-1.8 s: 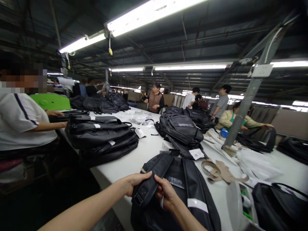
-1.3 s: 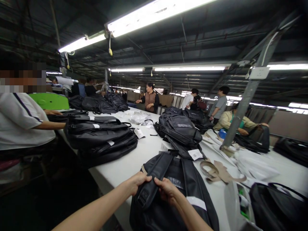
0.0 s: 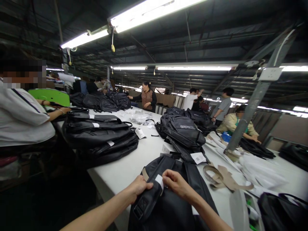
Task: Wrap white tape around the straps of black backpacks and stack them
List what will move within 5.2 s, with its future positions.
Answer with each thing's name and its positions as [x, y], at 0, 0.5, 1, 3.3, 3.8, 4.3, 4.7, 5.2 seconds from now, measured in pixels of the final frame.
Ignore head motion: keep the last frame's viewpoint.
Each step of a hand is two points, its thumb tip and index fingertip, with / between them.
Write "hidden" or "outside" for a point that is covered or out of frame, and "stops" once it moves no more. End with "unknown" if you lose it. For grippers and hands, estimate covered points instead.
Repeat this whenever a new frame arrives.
black backpack: [172, 198] [173, 189] [168, 190] [173, 194] [173, 199] [173, 204] [174, 209] [172, 204]
white paper strip: [159, 181] [151, 180] [155, 186] [162, 188] [162, 190] stops
left hand: [154, 187]/[152, 185] [153, 185]/[154, 186] [153, 185]/[152, 186] [161, 186]/[158, 192] unknown
right hand: [162, 179]/[164, 182] [154, 176]/[154, 178] [149, 176]/[148, 180] [258, 230]/outside outside outside [187, 201]/[185, 207] [165, 193]/[166, 202]

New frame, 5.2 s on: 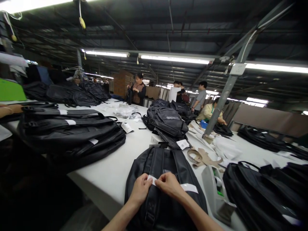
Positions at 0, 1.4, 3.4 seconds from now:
black backpack: [165, 189] [168, 190] [168, 166]
white paper strip: [153, 180] [158, 175] hidden
left hand: [152, 178]/[150, 184] [156, 173]/[155, 177] [157, 153]/[155, 153]
right hand: [157, 181]/[159, 188] [165, 171]/[164, 169] unknown

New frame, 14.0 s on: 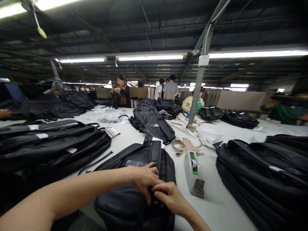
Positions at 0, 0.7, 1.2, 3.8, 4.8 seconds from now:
black backpack: [137, 186] [138, 190] [138, 188] [134, 176] [129, 186]
left hand: [156, 197]/[159, 184] [137, 173]/[144, 168] [138, 164]/[143, 165] [171, 211]/[177, 190] [159, 178]/[160, 175]
right hand: [155, 193]/[151, 193] [163, 188]/[157, 189] [159, 189]/[156, 190] [159, 128]/[155, 132] [163, 184]/[165, 190]

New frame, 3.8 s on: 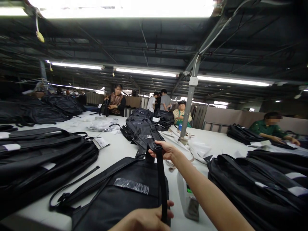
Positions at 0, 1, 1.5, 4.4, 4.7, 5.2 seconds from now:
black backpack: [126, 199] [119, 213] [123, 204] [125, 219] [125, 216] [126, 215]
white paper strip: hidden hidden hidden outside [132, 199] [134, 201]
left hand: outside/[174, 215] [154, 200]/[155, 196] [157, 196]/[159, 206] [151, 190]/[153, 194] [146, 200]/[149, 210] [146, 204]/[148, 209]
right hand: [155, 142]/[151, 147] [159, 209]/[160, 215] [155, 221]/[153, 228] [146, 195]/[144, 200] [142, 200]/[140, 204] [147, 211]/[150, 214]

